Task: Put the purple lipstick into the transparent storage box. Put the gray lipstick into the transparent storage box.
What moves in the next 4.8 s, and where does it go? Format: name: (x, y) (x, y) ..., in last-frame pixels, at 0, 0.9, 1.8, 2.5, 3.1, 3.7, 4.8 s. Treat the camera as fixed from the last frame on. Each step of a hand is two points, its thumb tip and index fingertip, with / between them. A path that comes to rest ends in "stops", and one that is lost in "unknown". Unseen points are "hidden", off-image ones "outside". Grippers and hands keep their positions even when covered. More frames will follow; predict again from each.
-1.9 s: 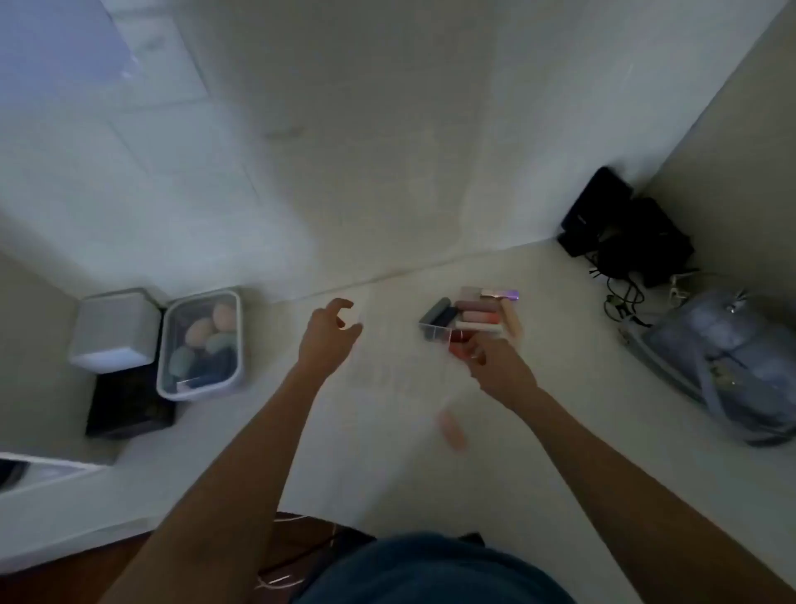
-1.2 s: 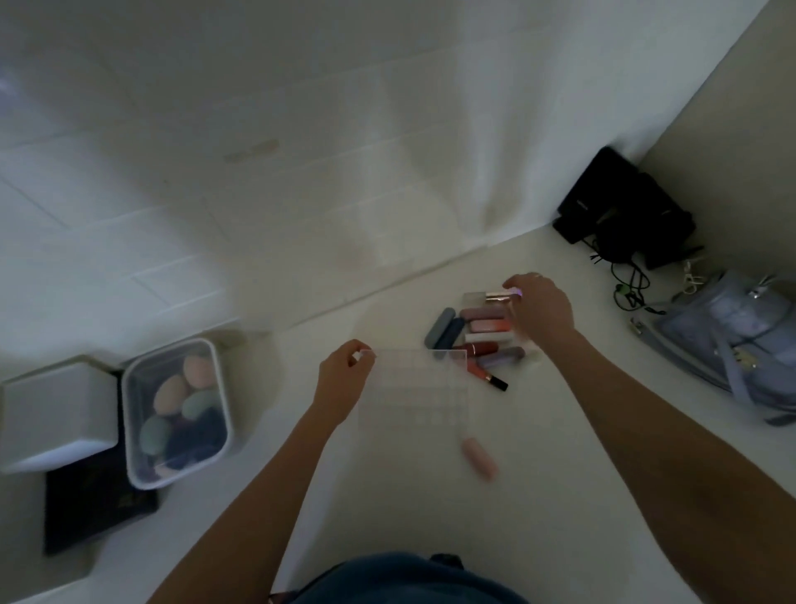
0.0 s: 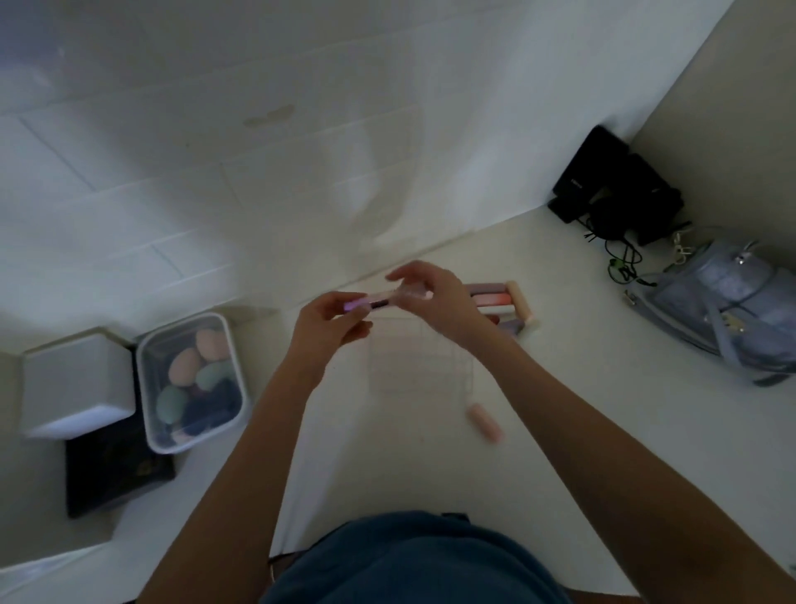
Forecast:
purple-capped lipstick: (377, 300) (385, 292) (382, 318) (369, 324) stops
left hand: (365, 307)/(365, 300) (364, 317)/(370, 288) (392, 329)/(390, 314) (383, 333)/(382, 324) (379, 338)/(380, 328) (379, 340)/(378, 328) (387, 339)/(382, 326)
right hand: (393, 296)/(391, 276) (380, 312)/(377, 296) (449, 309)/(438, 287) (504, 330)/(510, 312) (506, 344)/(505, 341) (494, 366)/(500, 362) (459, 291)/(445, 284)

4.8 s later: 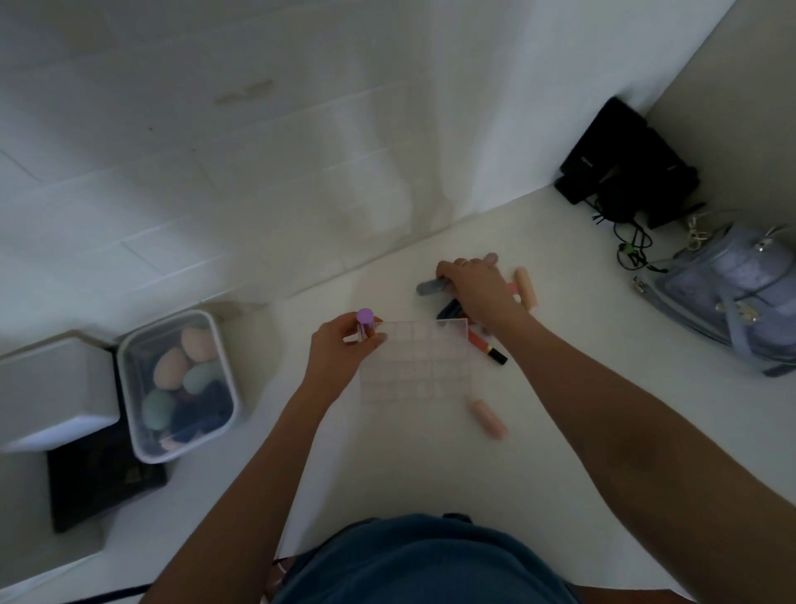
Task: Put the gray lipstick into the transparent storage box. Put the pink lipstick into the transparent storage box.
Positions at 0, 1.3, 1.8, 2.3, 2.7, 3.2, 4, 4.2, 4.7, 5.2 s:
gray lipstick: (433, 285) (398, 302) (389, 328) (386, 331) (386, 331) (386, 331) (386, 331) (386, 331) (386, 331) hidden
dusty pink lipstick: (489, 260) (489, 260) (489, 260) (475, 270) (468, 254) (396, 286) (403, 309) (404, 320) (405, 333) (405, 333)
left hand: (385, 335)/(379, 322) (385, 302)/(374, 283) (368, 309)/(383, 313) (353, 289)/(380, 310) (351, 282)/(376, 301) (394, 258)/(395, 244) (398, 283)/(388, 242) (386, 284)/(393, 271) (401, 309)/(409, 304) (406, 332)/(400, 327)
right hand: (460, 281)/(445, 274) (406, 311)/(406, 293) (388, 336)/(383, 322) (482, 267)/(481, 260) (466, 274)/(468, 262) (404, 295)/(404, 253) (402, 297)/(397, 281) (405, 323)/(399, 303) (427, 304)/(420, 296) (464, 303)/(450, 289)

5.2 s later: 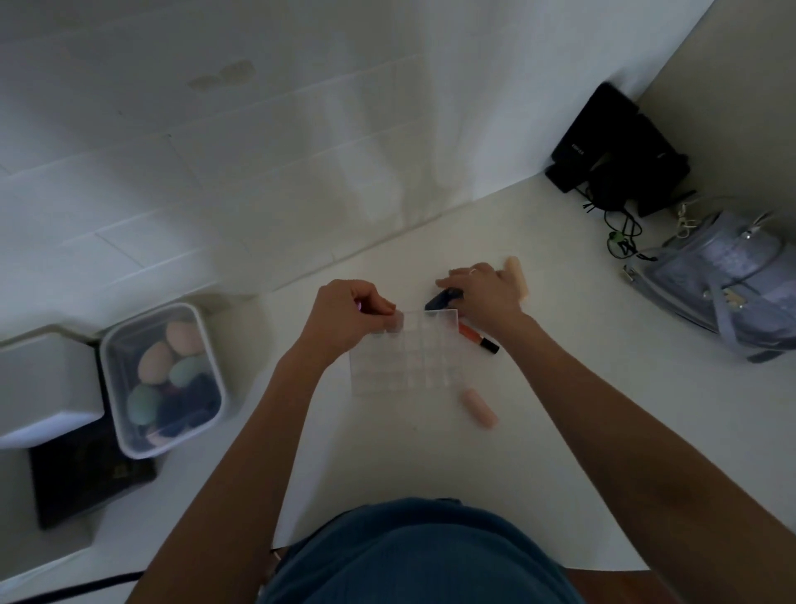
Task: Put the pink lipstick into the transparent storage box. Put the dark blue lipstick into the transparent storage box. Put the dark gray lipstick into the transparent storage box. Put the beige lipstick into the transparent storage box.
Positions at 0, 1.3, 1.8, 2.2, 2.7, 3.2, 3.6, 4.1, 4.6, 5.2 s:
dark blue lipstick: (442, 299) (418, 314) stops
dark gray lipstick: (496, 315) (496, 315) (483, 312) (472, 310) (454, 306) (432, 302) (432, 300) (430, 322) (433, 312) (433, 312)
left hand: (396, 323)/(390, 318) (392, 312)/(406, 302) (398, 304)/(401, 307) (400, 302)/(403, 311) (413, 298)/(411, 297) (415, 312)/(419, 293) (432, 295)/(423, 271) (419, 298)/(415, 274) (408, 318)/(407, 308) (398, 305)/(393, 314)
right hand: (455, 293)/(441, 279) (419, 324)/(412, 308) (467, 287)/(463, 282) (488, 319)/(478, 307) (462, 299)/(465, 294) (435, 306)/(436, 280) (430, 300)/(431, 278) (434, 328)/(427, 297) (488, 350)/(475, 321) (538, 273)/(526, 262)

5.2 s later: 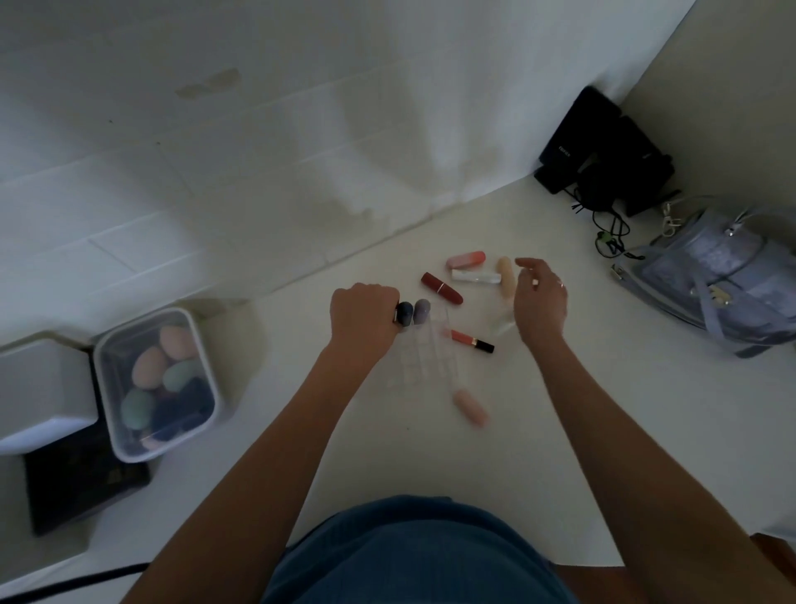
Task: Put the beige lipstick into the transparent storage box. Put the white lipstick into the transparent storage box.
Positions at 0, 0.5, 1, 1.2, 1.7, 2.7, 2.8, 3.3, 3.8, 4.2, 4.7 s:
beige lipstick: (506, 276) (507, 272) (453, 273) (428, 297) (436, 295) (441, 310) stops
white lipstick: (476, 276) (476, 276) (476, 276) (476, 276) (476, 276) (476, 276) (476, 276) (476, 276) (476, 276) (476, 276) (440, 279)
left hand: (389, 307)/(384, 315) (395, 307)/(385, 314) (452, 308)/(423, 239) (445, 320)/(423, 261) (449, 332)/(430, 244) (392, 295)/(402, 295) (390, 292)/(402, 285) (372, 296)/(364, 277) (363, 302)/(358, 278) (360, 307)/(370, 295) (362, 305)/(369, 295)
right hand: (526, 273)/(515, 262) (504, 281)/(500, 273) (458, 286)/(457, 264) (435, 308)/(429, 277) (433, 294)/(427, 269) (493, 307)/(471, 286) (518, 304)/(494, 283) (503, 313)/(490, 306) (501, 331)/(496, 304) (503, 322)/(482, 292) (465, 309)/(458, 304)

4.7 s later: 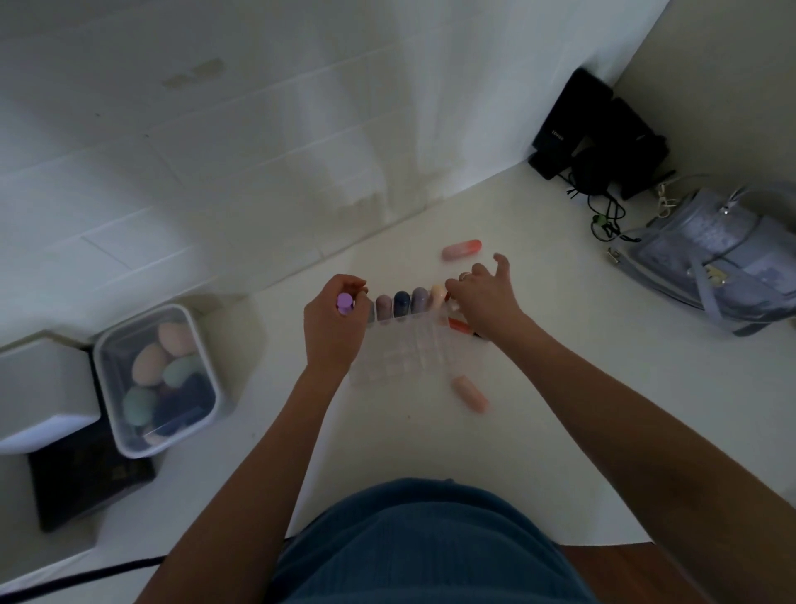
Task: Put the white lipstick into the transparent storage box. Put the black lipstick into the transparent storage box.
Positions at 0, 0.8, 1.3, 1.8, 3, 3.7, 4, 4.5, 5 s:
white lipstick: (435, 295) (378, 271) (344, 296) (341, 306) (343, 319) (346, 324) stops
left hand: (359, 295)/(365, 285) (372, 263)/(383, 248) (345, 279)/(348, 258) (345, 302)/(335, 290) (340, 326)/(350, 306) (340, 340)/(352, 322) (330, 335)/(349, 310) (399, 379)/(414, 359) (405, 373)/(416, 358)
right hand: (462, 297)/(455, 292) (387, 322)/(369, 304) (389, 307)/(369, 297) (349, 319)/(353, 294) (403, 327)/(395, 324) (411, 330)/(404, 324) (458, 335)/(448, 333) (459, 386)/(466, 375) (463, 352)/(466, 339)

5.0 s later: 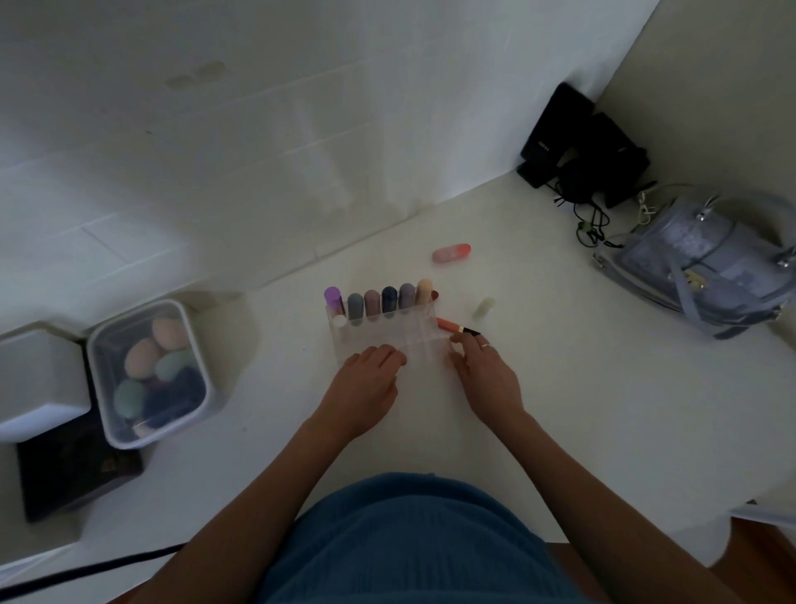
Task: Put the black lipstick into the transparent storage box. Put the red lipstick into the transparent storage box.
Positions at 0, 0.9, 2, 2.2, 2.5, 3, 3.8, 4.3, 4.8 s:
black-capped orange lipstick: (458, 329) hidden (383, 305) (375, 303) (374, 320) (350, 315) (358, 328) stops
left hand: (394, 370)/(405, 356) (383, 374)/(395, 365) (361, 295)/(376, 303) (360, 289)/(371, 306) (364, 295)/(364, 311) (299, 290)/(314, 311) (307, 293)/(317, 310) (317, 283)/(320, 295) (308, 283)/(314, 295)
right hand: (451, 351)/(454, 339) (432, 318)/(436, 307) (412, 294)/(406, 305) (397, 282)/(382, 305) (367, 303)/(350, 280) (362, 312)/(350, 301) (391, 288)/(370, 268) (433, 305)/(425, 292) (436, 293)/(434, 285)

